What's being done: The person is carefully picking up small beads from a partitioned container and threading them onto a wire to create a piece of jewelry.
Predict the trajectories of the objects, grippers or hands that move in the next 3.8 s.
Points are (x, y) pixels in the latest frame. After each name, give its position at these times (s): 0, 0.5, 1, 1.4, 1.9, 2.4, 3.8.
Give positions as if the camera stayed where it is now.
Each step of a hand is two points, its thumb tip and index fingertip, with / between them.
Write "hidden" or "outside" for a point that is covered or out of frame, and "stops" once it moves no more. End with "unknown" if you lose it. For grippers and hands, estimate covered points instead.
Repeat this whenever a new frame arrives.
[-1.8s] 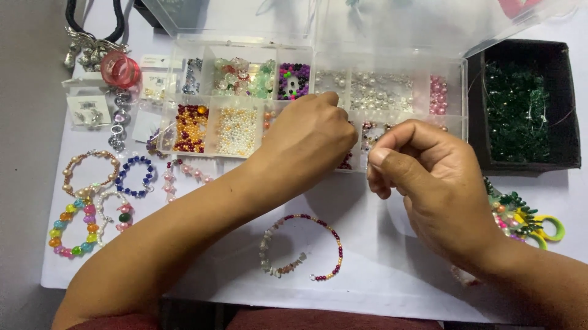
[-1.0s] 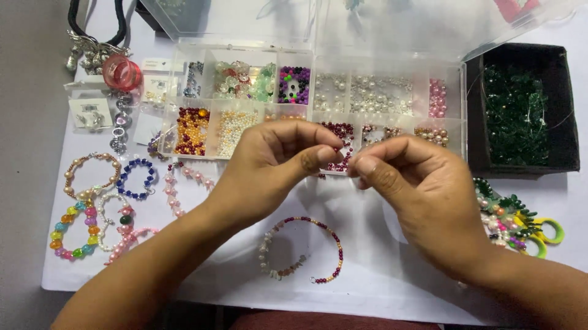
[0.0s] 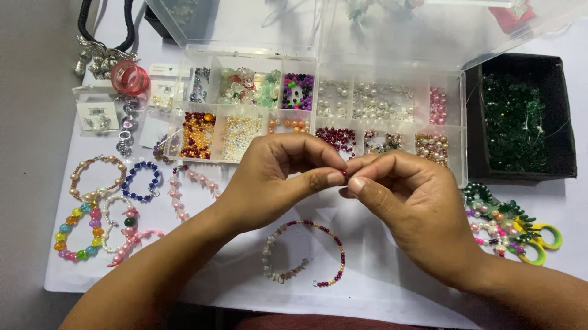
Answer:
thin wire strung with red and gold beads: (342, 182) (332, 180) (314, 181) (313, 181) (314, 181) (333, 191) (334, 196)
small dark red bead: (345, 172) (339, 175) hidden hidden hidden (331, 188) hidden
left hand: (342, 178)/(344, 169) (337, 172)/(335, 173) (292, 187)/(290, 188) (254, 192)/(262, 203) (278, 190)/(283, 199) (328, 190)/(329, 186) (334, 192)/(331, 188)
right hand: (353, 183)/(353, 187) (358, 174)/(345, 169) (355, 182)/(356, 183) (356, 184)/(360, 187) (352, 189)/(355, 192) (350, 193)/(348, 195) (340, 198)/(339, 204)

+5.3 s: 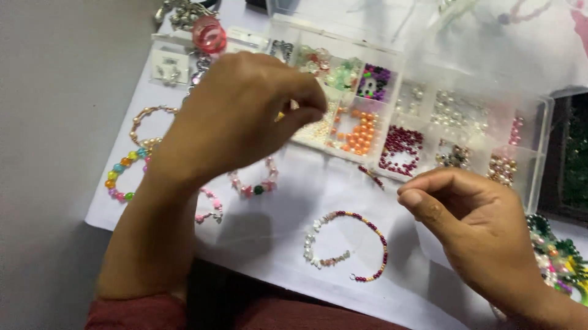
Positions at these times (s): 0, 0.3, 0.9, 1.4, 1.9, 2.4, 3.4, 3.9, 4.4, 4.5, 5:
thin wire strung with red and gold beads: (371, 177) (369, 177) (364, 177) (366, 177) (367, 177) (366, 177) (378, 185) (378, 186) (377, 187) (377, 187) (377, 195)
small gold bead: hidden hidden hidden hidden hidden hidden (380, 164) (378, 168) (379, 172) (379, 172) (388, 180)
left hand: (318, 109)/(320, 114) (226, 105)/(243, 118) (241, 96)/(254, 107) (237, 86)/(253, 112) (239, 96)/(250, 106) (235, 101)/(246, 105) (378, 164)/(384, 163) (377, 171)/(381, 167) (378, 172)/(381, 168) (377, 173)/(381, 169) (389, 184)/(389, 176)
right hand: (404, 194)/(404, 199) (392, 194)/(392, 196) (380, 203)/(380, 206) (377, 203)/(377, 207) (376, 206)/(374, 210) (379, 201)/(378, 205) (395, 192)/(394, 196) (390, 194)/(393, 202) (390, 195)/(394, 204) (390, 195)/(393, 202) (394, 191)/(392, 198)

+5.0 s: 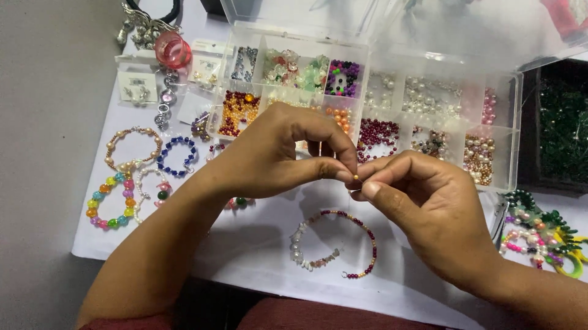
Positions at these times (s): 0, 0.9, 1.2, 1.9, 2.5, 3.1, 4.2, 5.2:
thin wire strung with red and gold beads: (351, 192) (350, 181) (342, 177) (342, 179) (341, 177) (348, 181) (362, 177) (363, 181)
small gold bead: hidden hidden hidden hidden hidden (338, 165) (350, 168) (350, 175)
left hand: (357, 181)/(356, 173) (346, 165)/(342, 170) (264, 113)/(269, 120) (225, 105)/(236, 117) (223, 102)/(238, 116) (334, 166)/(340, 166) (345, 167)/(353, 171) (347, 176)/(354, 176)
right hand: (367, 186)/(367, 193) (361, 186)/(358, 185) (368, 177)/(366, 178) (366, 187)/(368, 191) (367, 185)/(367, 190) (369, 190)/(373, 187) (382, 190)/(389, 201) (382, 193)/(392, 205)

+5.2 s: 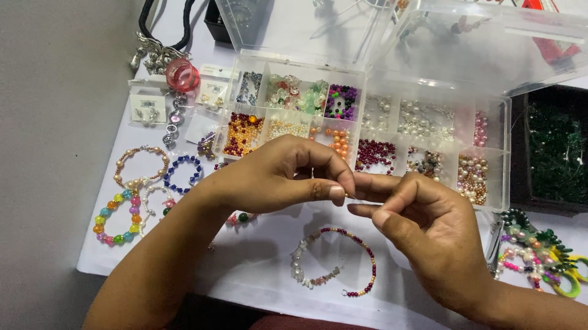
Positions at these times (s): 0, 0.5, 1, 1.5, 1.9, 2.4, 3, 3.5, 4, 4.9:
thin wire strung with red and gold beads: (358, 201) (357, 203) (358, 205) (346, 195) (373, 202) (394, 209) (370, 196) (371, 197) (371, 197) (390, 194)
left hand: (343, 196)/(350, 196) (344, 198)/(351, 198) (354, 196)/(360, 194) (361, 170)/(356, 167) (364, 185)/(372, 189) (414, 196)/(405, 194) (392, 152)/(390, 155) (355, 148)/(358, 161) (392, 149)/(385, 162) (408, 179)/(410, 173)
right hand: (376, 212)/(386, 224) (373, 217)/(383, 223) (368, 211)/(374, 218) (386, 185)/(372, 173) (382, 202)/(387, 204) (397, 215)/(396, 213) (423, 186)/(420, 191) (418, 190)/(416, 194) (417, 194)/(417, 198) (451, 205)/(447, 215)

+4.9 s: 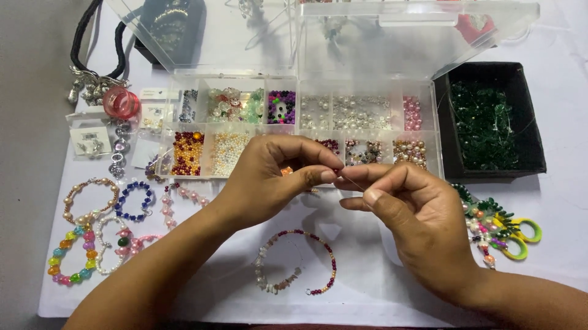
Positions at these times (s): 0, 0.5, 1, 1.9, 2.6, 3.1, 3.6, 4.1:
thin wire strung with red and gold beads: (317, 192) (319, 191) (347, 192) (345, 188) (319, 195) (321, 196) (315, 195) (312, 189)
small dark red bead: (336, 171) (337, 175) (340, 184) hidden hidden hidden hidden hidden
left hand: (336, 174)/(338, 167) (336, 176)/(339, 171) (339, 185)/(343, 179) (337, 173)/(340, 177) (333, 154)/(337, 158) (322, 153)/(321, 160) (335, 156)/(338, 158) (343, 167)/(346, 167)
right hand: (370, 193)/(371, 203) (367, 195)/(371, 204) (359, 196)/(361, 204) (364, 186)/(349, 179) (369, 178)/(370, 186) (363, 182)/(364, 189) (365, 176)/(366, 185) (366, 182)/(364, 188)

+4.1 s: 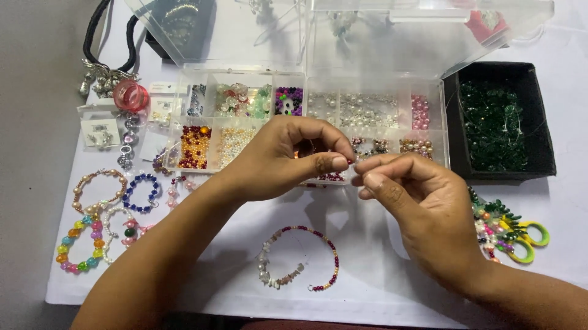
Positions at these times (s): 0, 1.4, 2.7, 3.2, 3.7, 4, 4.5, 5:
thin wire strung with red and gold beads: (316, 185) (347, 186) (315, 190) (322, 191) (318, 187) (310, 185) (316, 184) (318, 185)
small dark red bead: (350, 161) (355, 179) hidden hidden hidden hidden hidden hidden
small dark red bead: hidden hidden hidden hidden hidden (352, 152) (355, 161) (357, 165)
left hand: (347, 164)/(351, 164) (353, 179)/(352, 174) (321, 134)/(319, 151) (311, 138)/(311, 154) (344, 148)/(345, 147) (348, 152)/(354, 152) (352, 162)/(357, 161) (353, 165)/(358, 167)
right hand: (370, 179)/(368, 185) (360, 185)/(364, 192) (369, 172)/(369, 179) (365, 174)/(365, 186) (362, 172)/(361, 167) (365, 174)/(362, 178) (363, 180)/(364, 190) (361, 181)/(364, 193)

